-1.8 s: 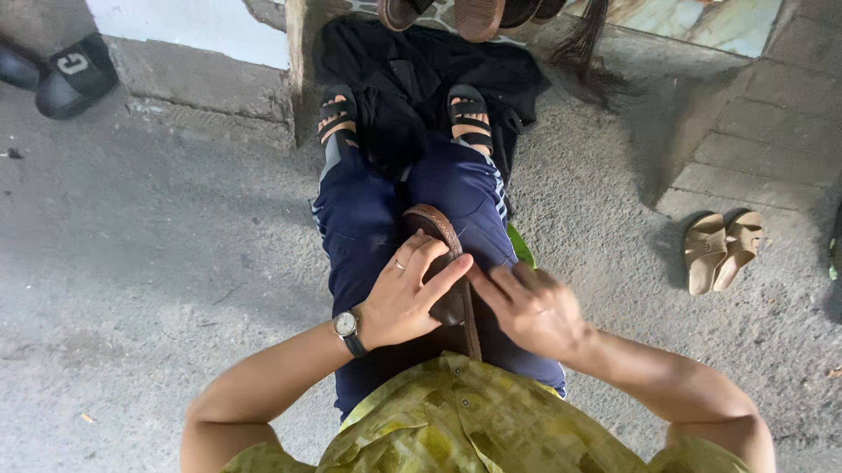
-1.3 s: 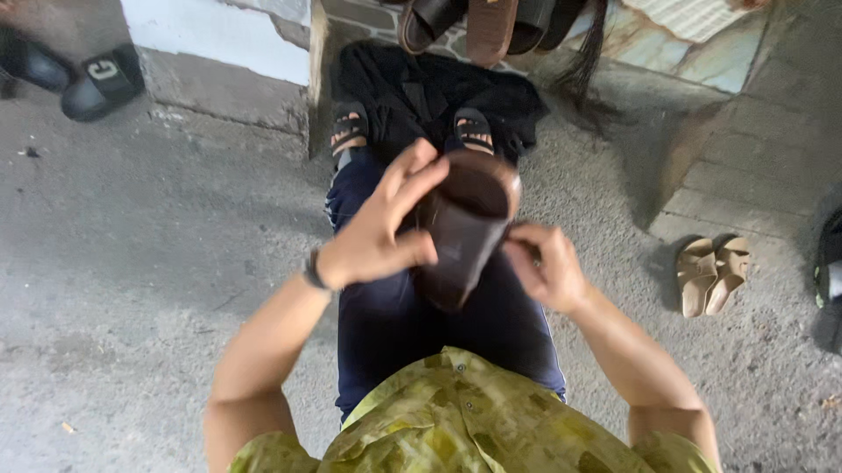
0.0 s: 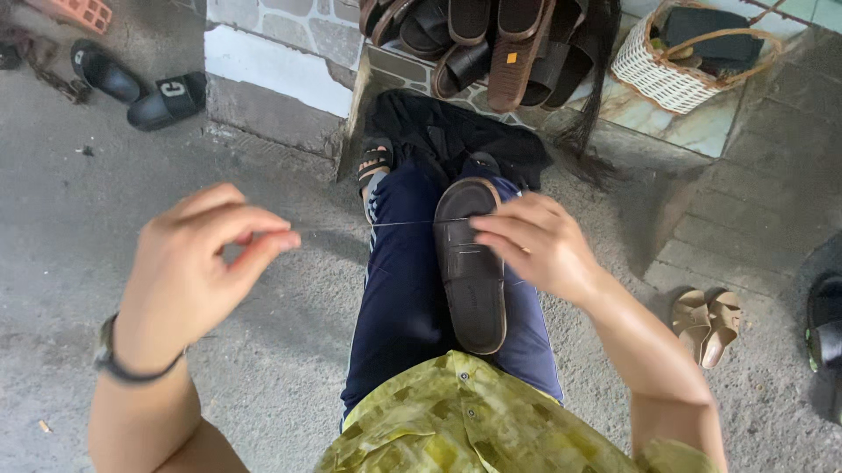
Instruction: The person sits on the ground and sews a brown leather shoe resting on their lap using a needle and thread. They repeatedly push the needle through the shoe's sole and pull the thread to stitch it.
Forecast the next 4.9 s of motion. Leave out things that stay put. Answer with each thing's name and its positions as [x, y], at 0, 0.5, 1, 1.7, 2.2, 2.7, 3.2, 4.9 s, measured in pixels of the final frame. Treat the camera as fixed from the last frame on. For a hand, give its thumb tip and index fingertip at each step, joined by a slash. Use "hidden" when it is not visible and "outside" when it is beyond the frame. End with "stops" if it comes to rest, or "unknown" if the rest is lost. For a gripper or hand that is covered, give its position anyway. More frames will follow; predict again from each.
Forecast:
brown leather slide sandal: [471, 265] [476, 248] [466, 266] [476, 246] [469, 261] [465, 276] [468, 267] [467, 253]
sewing awl needle: hidden hidden hidden hidden hidden hidden [531, 272] [506, 281]
thin sewing thread: [388, 225] [219, 266] hidden hidden hidden hidden [506, 268] hidden
right hand: [476, 242]/[472, 225] [324, 276]/[320, 259] [482, 251]/[488, 224] [502, 251]/[498, 243] [498, 268]/[493, 257] [502, 281]/[492, 267] [559, 286]/[525, 269] [492, 303]/[496, 252]

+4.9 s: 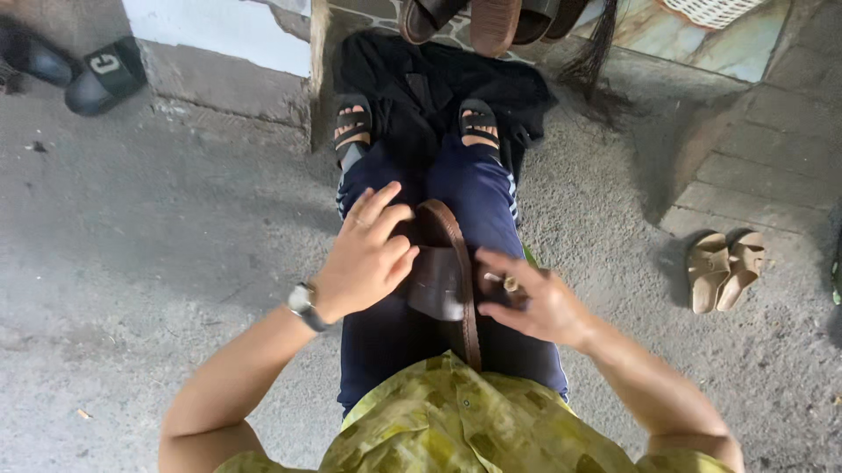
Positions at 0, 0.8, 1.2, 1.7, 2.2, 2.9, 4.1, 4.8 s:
sewing awl needle: [500, 281] [473, 267] hidden hidden hidden [534, 265] [492, 285] [478, 268]
left hand: [419, 246]/[400, 254] [449, 313]/[448, 236] [483, 315]/[493, 241] [425, 246]/[430, 232] [451, 237]/[464, 242] [432, 250]/[444, 240] [429, 254]/[420, 266] [439, 295]/[440, 222]
right hand: [486, 305]/[487, 249] [501, 280]/[473, 266] [512, 278]/[486, 262] [487, 280]/[485, 257] [486, 278]/[483, 258] [554, 282]/[518, 262] [495, 281]/[482, 252] [506, 279]/[479, 263]

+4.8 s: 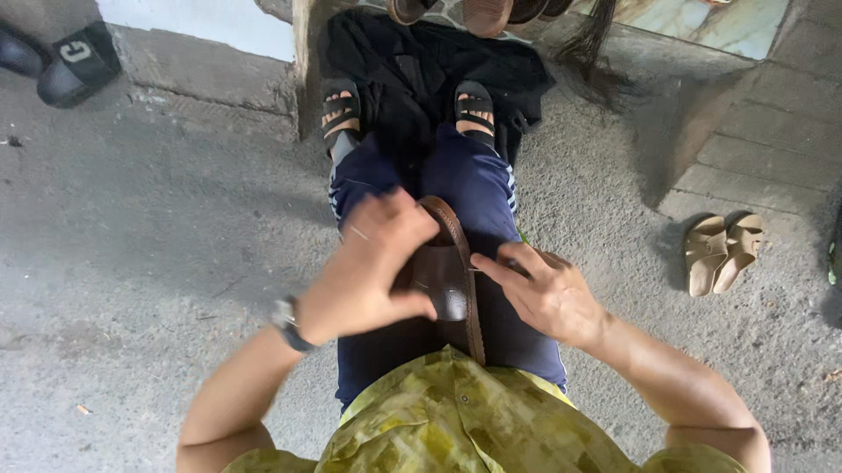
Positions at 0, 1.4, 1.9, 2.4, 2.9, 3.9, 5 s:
sewing awl needle: [475, 269] hidden hidden hidden [481, 261] [516, 275] [494, 279]
left hand: [435, 300]/[435, 224] [438, 258]/[450, 262] [435, 243]/[424, 234] [420, 251]/[434, 235] [417, 249]/[431, 232] [460, 334]/[456, 234] [368, 263]/[351, 216]
right hand: [504, 280]/[476, 265] [489, 279]/[477, 257] [488, 276]/[478, 261] [491, 277]/[481, 261] [517, 275]/[484, 260] [490, 297]/[491, 269] [506, 302]/[495, 284]

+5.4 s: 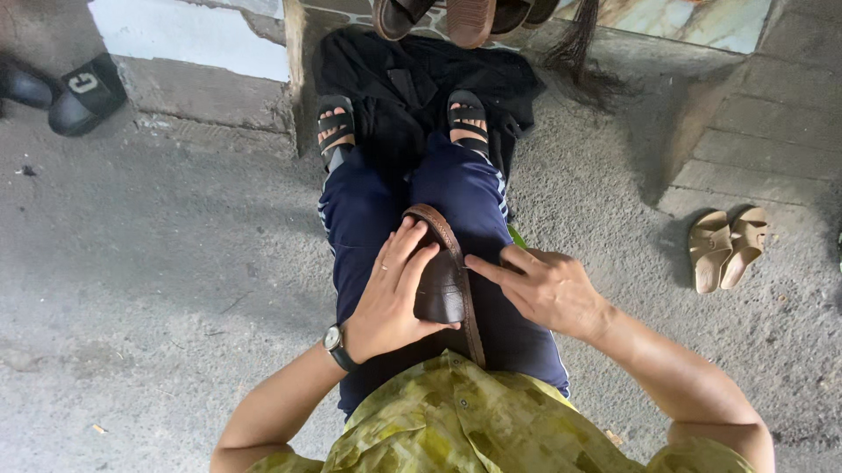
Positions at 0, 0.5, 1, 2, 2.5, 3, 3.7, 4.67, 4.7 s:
sewing awl needle: [468, 267] hidden hidden hidden [474, 263] [489, 320] hidden [462, 266] [461, 267]
thin sewing thread: hidden hidden hidden hidden hidden [488, 260] [498, 287] [390, 227] [392, 229]
left hand: [465, 328]/[438, 247] [474, 294]/[445, 252] [426, 270]/[429, 274] [433, 260]/[417, 240] [421, 255]/[432, 244] [376, 231]/[409, 221] [251, 222]/[267, 218] [357, 220]/[349, 181] [383, 256]/[371, 192]
right hand: [504, 276]/[469, 265] [463, 275]/[454, 257] [482, 271]/[471, 257] [480, 277]/[474, 265] [521, 273]/[485, 258] [486, 321]/[450, 321] [737, 222]/[710, 206] [494, 269]/[461, 257] [492, 270]/[460, 258]

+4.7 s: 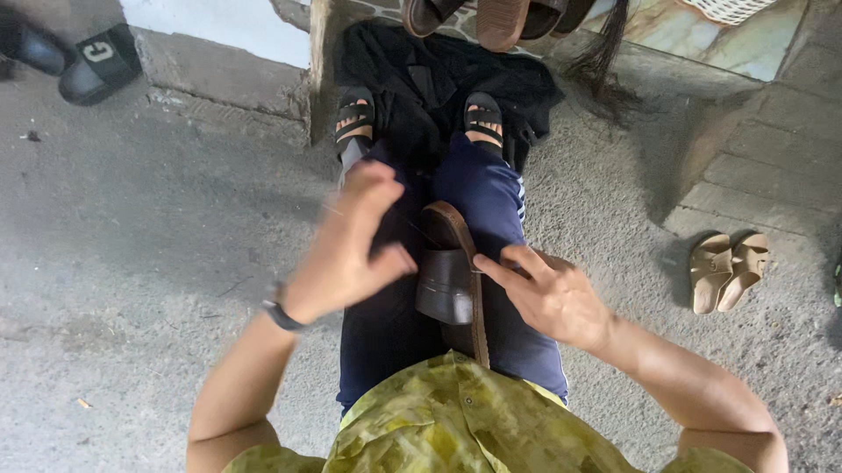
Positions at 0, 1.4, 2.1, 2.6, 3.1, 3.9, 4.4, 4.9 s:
sewing awl needle: [478, 271] hidden hidden hidden hidden [482, 292] [480, 264] hidden
thin sewing thread: [413, 227] hidden hidden [498, 269] [514, 292] [415, 242] hidden hidden
left hand: [402, 254]/[397, 189] [431, 265]/[436, 266] [433, 251]/[450, 259] [406, 249]/[441, 252] [330, 249]/[357, 247] [402, 222]/[409, 240] [457, 312]/[451, 244] [481, 308]/[456, 242]
right hand: [509, 277]/[478, 262] [483, 278]/[488, 263] [487, 284]/[484, 261] [492, 333]/[453, 315] [673, 315]/[694, 296] [500, 269]/[468, 254] [514, 270]/[481, 262] [509, 271]/[471, 246]

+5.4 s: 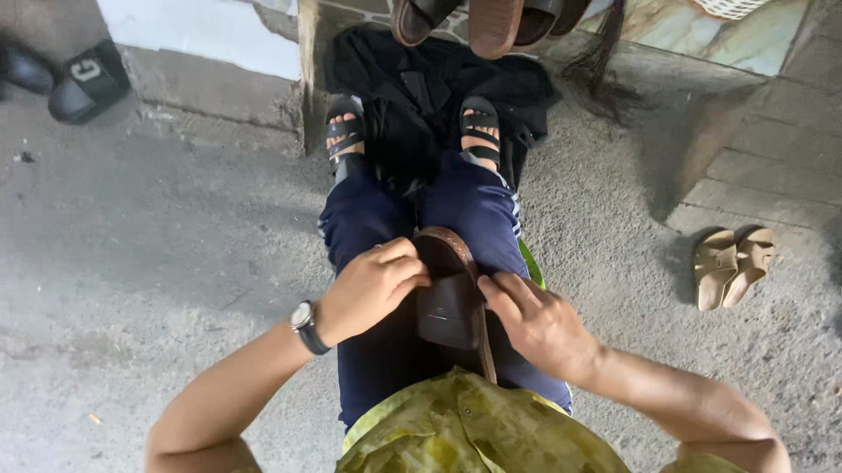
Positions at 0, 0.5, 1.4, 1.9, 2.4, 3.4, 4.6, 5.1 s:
sewing awl needle: hidden hidden hidden [529, 282] [535, 296] [789, 231] [480, 287] hidden
thin sewing thread: hidden hidden hidden [503, 284] [493, 286] [527, 309] hidden hidden
left hand: [433, 287]/[425, 281] [447, 269]/[455, 267] [434, 281]/[445, 260] [423, 279]/[447, 272] [411, 290]/[435, 289] [264, 256]/[288, 234] [475, 334]/[460, 265] [482, 329]/[459, 233]
right hand: [494, 300]/[481, 281] [488, 300]/[481, 282] [486, 302]/[478, 286] [575, 305]/[524, 288] [506, 292]/[506, 287] [774, 227]/[778, 221] [517, 293]/[485, 284] [486, 294]/[483, 274]

